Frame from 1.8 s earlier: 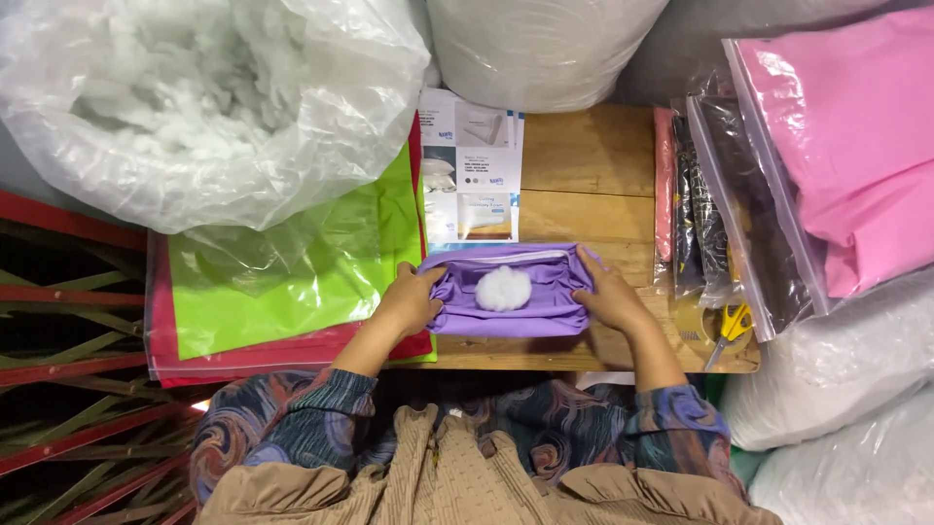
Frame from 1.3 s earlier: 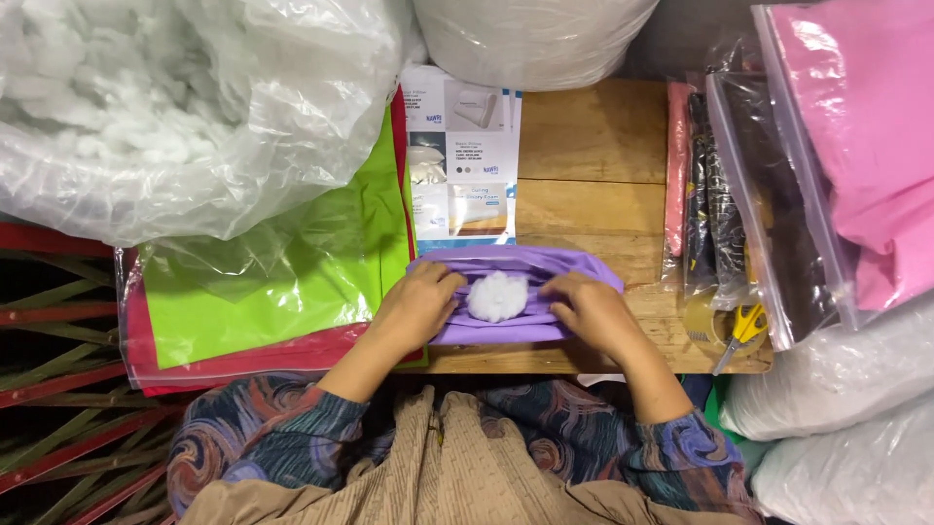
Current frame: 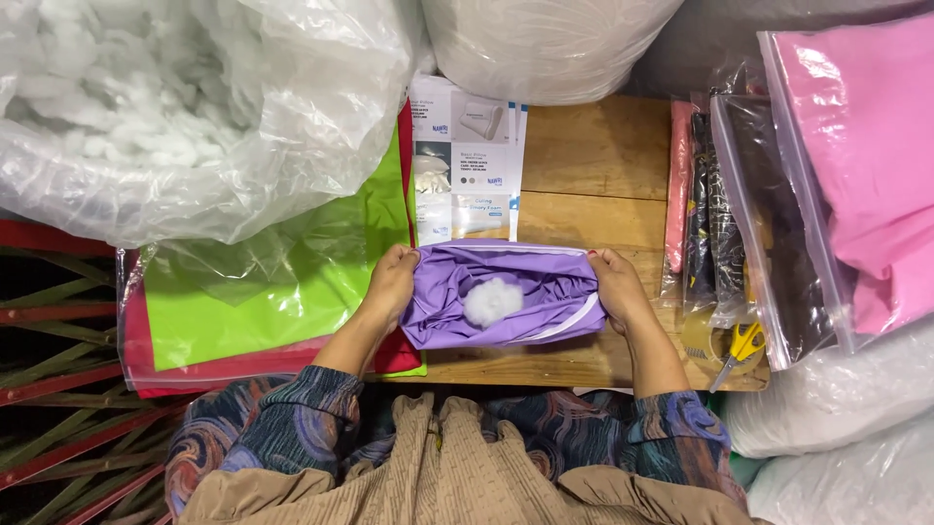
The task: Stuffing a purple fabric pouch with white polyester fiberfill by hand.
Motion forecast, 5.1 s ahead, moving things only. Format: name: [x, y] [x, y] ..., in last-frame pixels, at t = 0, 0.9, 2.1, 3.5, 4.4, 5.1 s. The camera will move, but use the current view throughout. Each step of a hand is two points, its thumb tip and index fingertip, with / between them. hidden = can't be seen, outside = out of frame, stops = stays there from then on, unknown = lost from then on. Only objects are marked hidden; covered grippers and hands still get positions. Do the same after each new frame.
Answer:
purple fabric pouch: [504, 296] [511, 264] [502, 294] [500, 291] [455, 301] [442, 294]
white fiberfill clump: [493, 302] [497, 278] hidden hidden hidden [409, 295]
left hand: [414, 255]/[422, 262] [419, 252]/[417, 236] [421, 288]/[418, 273] [353, 238]/[373, 241] [374, 259]/[371, 247] [364, 298]/[355, 281]
right hand: [592, 255]/[581, 259] [598, 282]/[611, 252] [614, 264]/[618, 246] [644, 247]/[634, 238] [580, 256]/[583, 243] [546, 269]/[542, 255]

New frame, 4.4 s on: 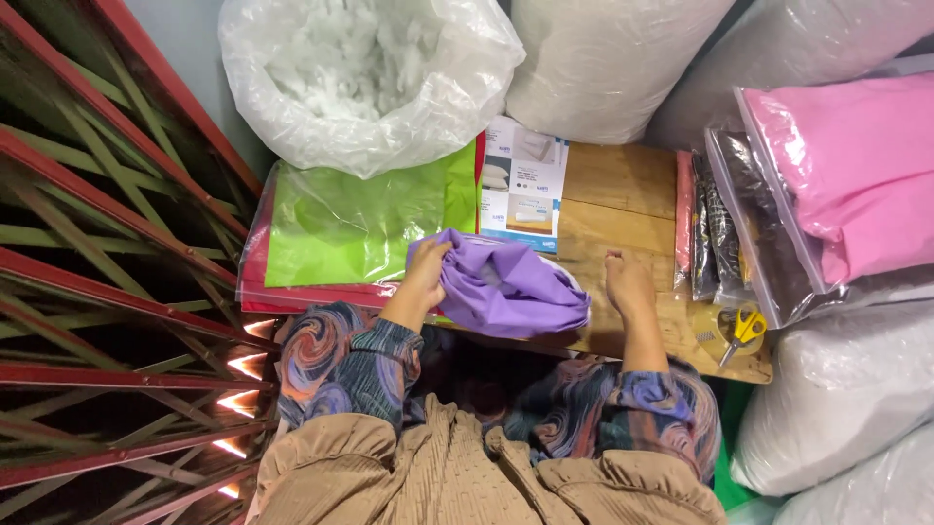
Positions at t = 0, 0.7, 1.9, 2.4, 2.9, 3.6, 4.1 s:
purple fabric pouch: [504, 286] [496, 274] [532, 306] [536, 295] [509, 299] [550, 286] [547, 283]
left hand: [448, 241]/[443, 239] [438, 266]/[431, 257] [423, 245]/[445, 256] [466, 299]/[463, 281] [420, 268]/[437, 274] [440, 239]/[461, 244] [470, 254]/[455, 244]
right hand: [605, 258]/[606, 254] [579, 260]/[575, 255] [630, 327]/[623, 321] [615, 277]/[623, 273] [592, 284]/[596, 264] [683, 258]/[651, 251] [618, 281]/[625, 268]

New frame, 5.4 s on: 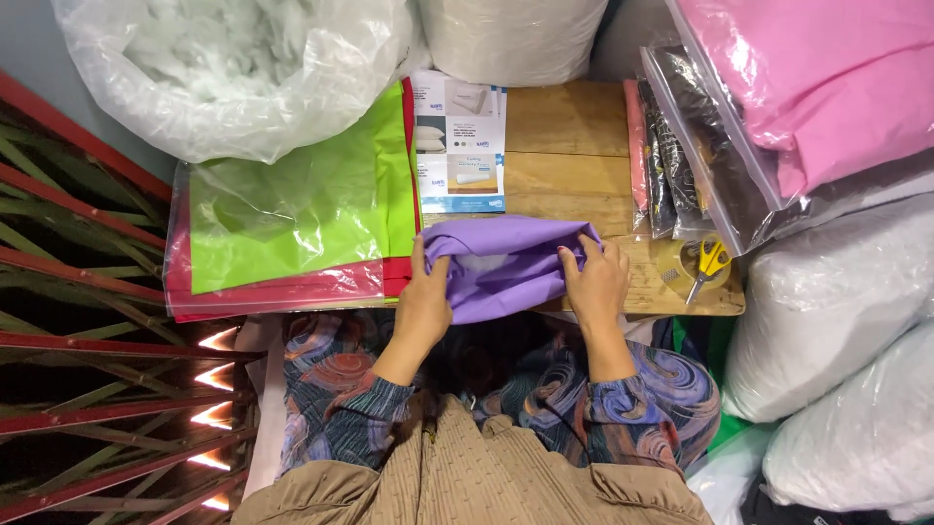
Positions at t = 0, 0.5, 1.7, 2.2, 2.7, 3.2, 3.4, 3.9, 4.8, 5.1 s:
purple fabric pouch: [505, 265] [504, 265] [508, 245] [501, 254] [500, 259] [502, 261] [504, 260] [502, 248] [503, 236] [503, 236]
white fiberfill clump: [487, 264] [488, 262] [494, 242] [494, 257] [493, 240] [493, 240] [493, 240] [493, 240] [477, 250] [489, 233]
left hand: [441, 303]/[445, 260] [432, 273]/[430, 261] [405, 265]/[405, 233] [431, 255]/[423, 230] [440, 260]/[429, 234] [430, 260]/[438, 238] [427, 267]/[429, 229] [464, 251]/[463, 227] [468, 269]/[471, 241] [451, 261]/[457, 245]
right hand: [561, 252]/[579, 241] [575, 262]/[576, 242] [629, 222]/[617, 210] [582, 246]/[584, 239] [584, 231]/[599, 209] [548, 269]/[552, 248] [552, 283]/[560, 241] [538, 244]/[535, 228] [483, 272]/[478, 253] [533, 239]/[526, 228]

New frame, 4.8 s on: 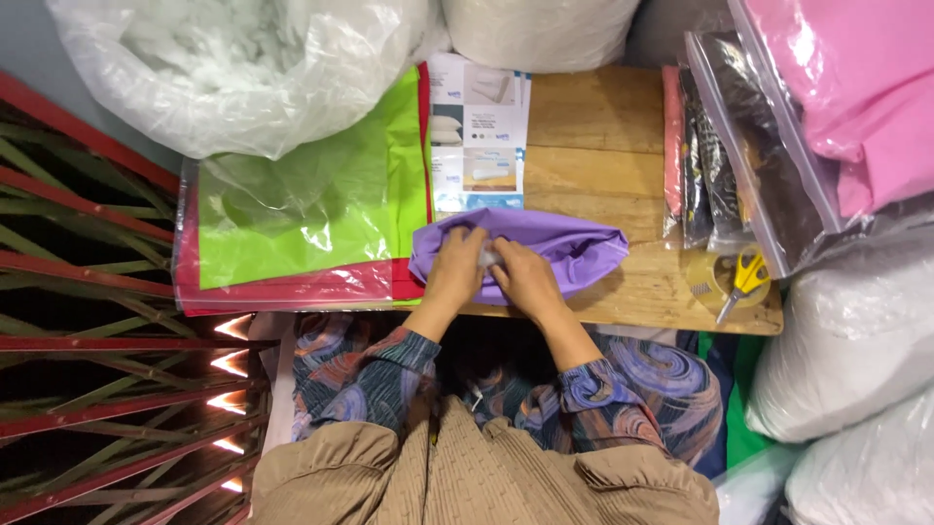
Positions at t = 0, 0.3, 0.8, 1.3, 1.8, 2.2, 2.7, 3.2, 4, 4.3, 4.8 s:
white fiberfill clump: [487, 258] [501, 240] [498, 234] [494, 241] [488, 223] [475, 209] stops
white fiberfill clump: hidden hidden hidden hidden hidden hidden hidden hidden [252, 0] [277, 40] [451, 192]
left hand: [479, 269]/[483, 239] [461, 262]/[468, 244] [463, 262]/[474, 244] [489, 278]/[486, 240] [483, 244]/[483, 230] [477, 254]/[477, 239] [415, 222]/[414, 209] [286, 68]/[278, 44] [263, 34]/outside [240, 45]/[247, 1] [445, 188]/[441, 178]
right hand: [495, 273]/[491, 253] [550, 241]/[542, 229] [534, 247]/[541, 233] [543, 275]/[552, 241] [515, 250]/[510, 232] [505, 255]/[501, 230] [417, 223]/[406, 203] [278, 47]/[258, 28] outside [315, 47]/[293, 29] [462, 212]/[454, 199]

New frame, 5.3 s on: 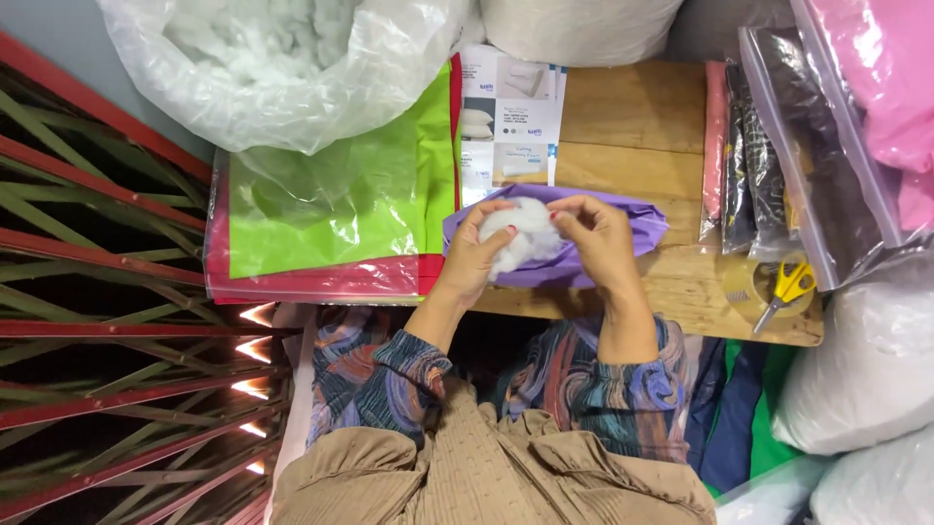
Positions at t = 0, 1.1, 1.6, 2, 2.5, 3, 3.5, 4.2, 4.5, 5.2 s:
white fiberfill clump: [520, 233] [522, 235] [527, 235] [520, 234] [525, 241] [537, 240] stops
left hand: [515, 229]/[510, 204] [516, 246]/[495, 199] [517, 242]/[512, 222] [498, 234]/[492, 216] [504, 252]/[504, 219] [528, 265]/[523, 236] [532, 249]/[529, 236] [518, 243]/[517, 237] [526, 248]/[523, 232] [521, 257]/[524, 201]
right hand: [555, 219]/[553, 207] [581, 200]/[585, 198] [555, 229]/[549, 213] [585, 227]/[575, 211] [575, 219]/[575, 213] [553, 233]/[553, 221] [544, 235]/[549, 226] [547, 259]/[537, 242] [560, 243]/[558, 228] [553, 238]/[547, 211]

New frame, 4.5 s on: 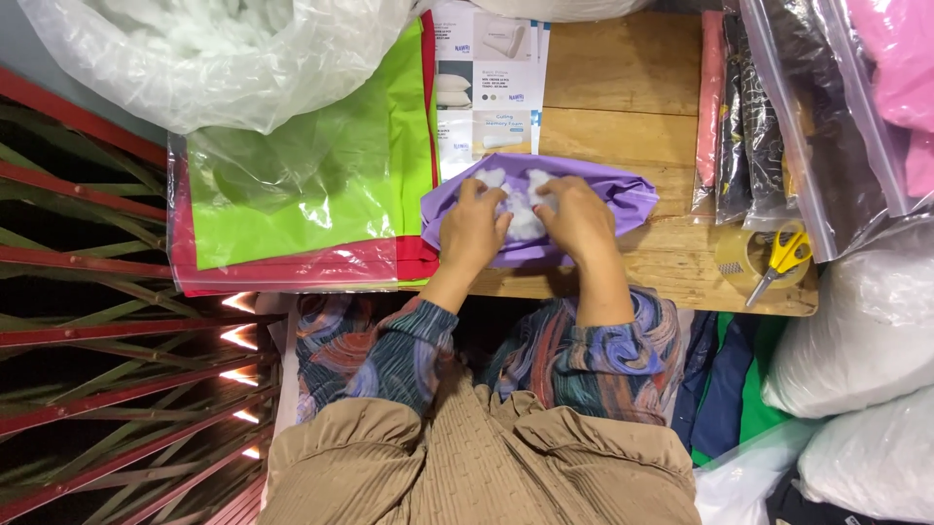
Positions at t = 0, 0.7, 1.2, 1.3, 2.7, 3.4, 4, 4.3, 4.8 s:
white fiberfill clump: [522, 209] [519, 206] [544, 193] [543, 192] [560, 200] [538, 201] [520, 204] stops
left hand: [506, 218]/[502, 200] [500, 228]/[501, 167] [471, 207]/[473, 168] [472, 212]/[473, 169] [538, 198]/[531, 201] [494, 200]/[494, 185] [482, 224]/[489, 180] [505, 233]/[511, 207] [517, 216]/[514, 204]
right hand: [542, 211]/[540, 195] [533, 207]/[526, 178] [590, 169]/[598, 138] [589, 170]/[598, 140] [605, 205]/[621, 178] [635, 199]/[661, 201] [541, 216]/[547, 189] [518, 234]/[518, 198] [541, 216]/[540, 193]

